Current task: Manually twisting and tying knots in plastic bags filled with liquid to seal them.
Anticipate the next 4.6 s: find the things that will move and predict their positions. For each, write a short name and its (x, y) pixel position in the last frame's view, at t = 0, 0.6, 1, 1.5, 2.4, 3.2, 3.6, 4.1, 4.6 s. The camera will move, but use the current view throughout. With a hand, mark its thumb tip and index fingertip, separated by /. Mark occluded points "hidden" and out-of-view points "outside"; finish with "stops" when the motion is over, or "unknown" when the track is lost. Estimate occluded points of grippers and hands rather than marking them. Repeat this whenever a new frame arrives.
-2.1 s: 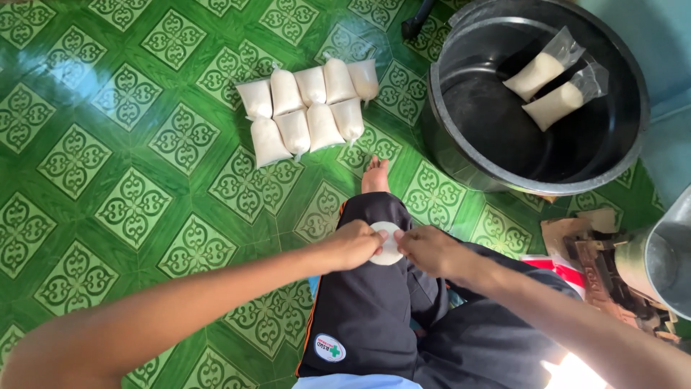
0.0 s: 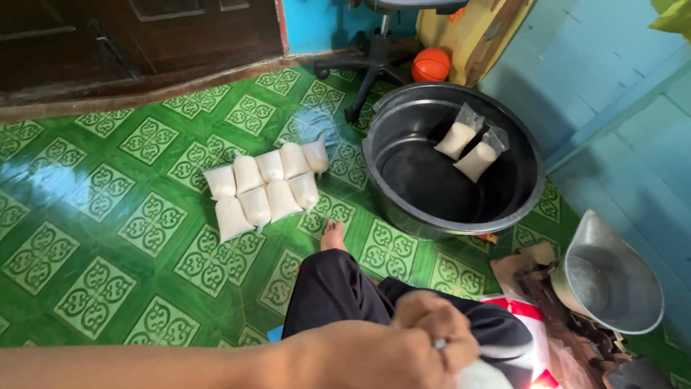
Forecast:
clear plastic bag with white contents: (482, 377) (378, 322) (380, 325) (376, 307) (441, 304) (340, 243) (340, 276) (342, 277) (338, 281)
left hand: (398, 354)/(397, 361) (362, 311)/(342, 315) (373, 299)/(356, 306) (378, 294)/(368, 315) (390, 317)/(381, 313) (330, 239)/(317, 248) (340, 272)/(320, 285) (340, 275)/(322, 290) (324, 271)/(328, 286)
right hand: (429, 378)/(434, 382) (403, 285)/(387, 279) (398, 293)/(401, 297) (389, 290)/(392, 293) (383, 320)/(397, 325) (350, 242)/(362, 244) (347, 268)/(350, 280) (346, 271)/(348, 286) (357, 270)/(360, 289)

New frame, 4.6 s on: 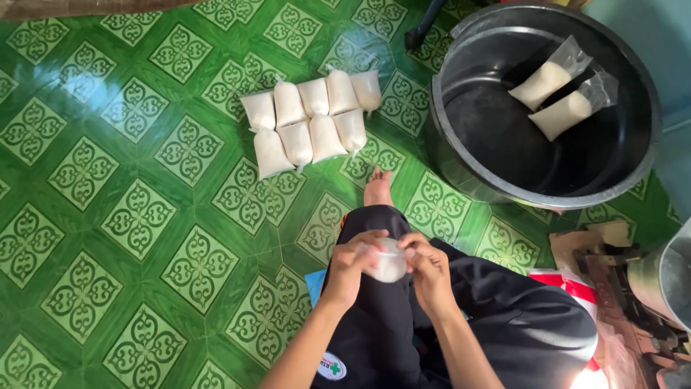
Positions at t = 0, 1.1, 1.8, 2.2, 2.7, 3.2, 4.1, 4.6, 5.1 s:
left hand: (372, 248)/(375, 264) (361, 243)/(362, 210) (388, 254)/(370, 256) (382, 248)/(364, 249) (388, 254)/(369, 250) (394, 256)/(382, 253) (383, 259)/(375, 238) (389, 258)/(385, 247) (396, 253)/(396, 247)
right hand: (410, 251)/(411, 273) (405, 246)/(398, 266) (403, 245)/(391, 264) (414, 265)/(384, 248) (390, 253)/(386, 240) (391, 251)/(392, 246) (401, 249)/(392, 252) (404, 256)/(400, 253) (391, 258)/(392, 257)

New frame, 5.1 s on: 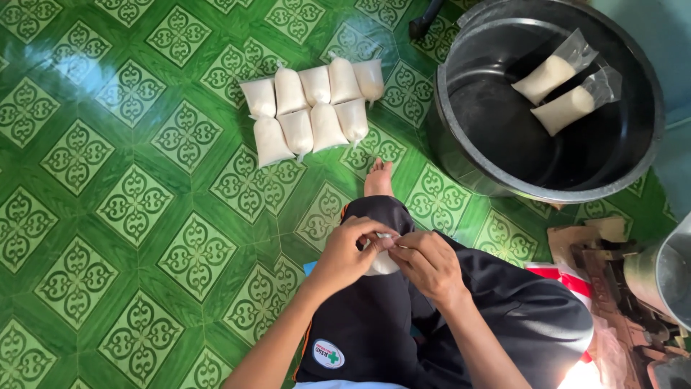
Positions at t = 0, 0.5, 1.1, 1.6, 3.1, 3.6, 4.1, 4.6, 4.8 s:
clear plastic bag with white contents: (381, 255) (382, 240) (377, 242) (376, 245) (369, 247) (373, 255) (371, 256) (377, 254) (377, 251)
left hand: (395, 242)/(396, 235) (387, 229)/(380, 235) (359, 231)/(354, 231) (371, 251)/(369, 243) (358, 236)/(354, 238) (371, 249)/(359, 244) (379, 247)/(368, 243) (377, 241)/(382, 241) (376, 247)/(380, 239)
right hand: (391, 247)/(392, 246) (394, 232)/(391, 232) (410, 249)/(403, 243) (391, 263)/(386, 251) (396, 257)/(381, 251) (385, 242)/(381, 251) (374, 250)/(378, 248) (382, 240)/(380, 237) (390, 246)/(381, 235)

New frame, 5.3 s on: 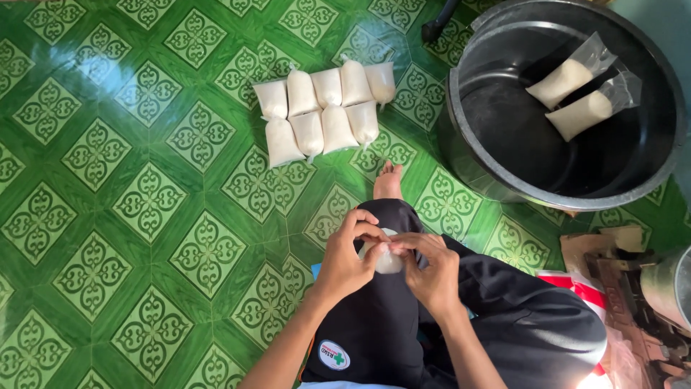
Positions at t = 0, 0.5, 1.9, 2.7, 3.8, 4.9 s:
clear plastic bag with white contents: (385, 253) (390, 247) (386, 251) (383, 249) (406, 232) (381, 259)
left hand: (383, 245)/(375, 224) (390, 244)/(391, 238) (390, 250)/(377, 243) (390, 260)/(382, 230) (426, 262)/(386, 212) (362, 271)/(361, 239)
right hand: (393, 244)/(389, 247) (396, 252)/(399, 254) (401, 263)/(400, 255) (397, 260)/(400, 242) (407, 283)/(372, 282) (399, 260)/(401, 234)

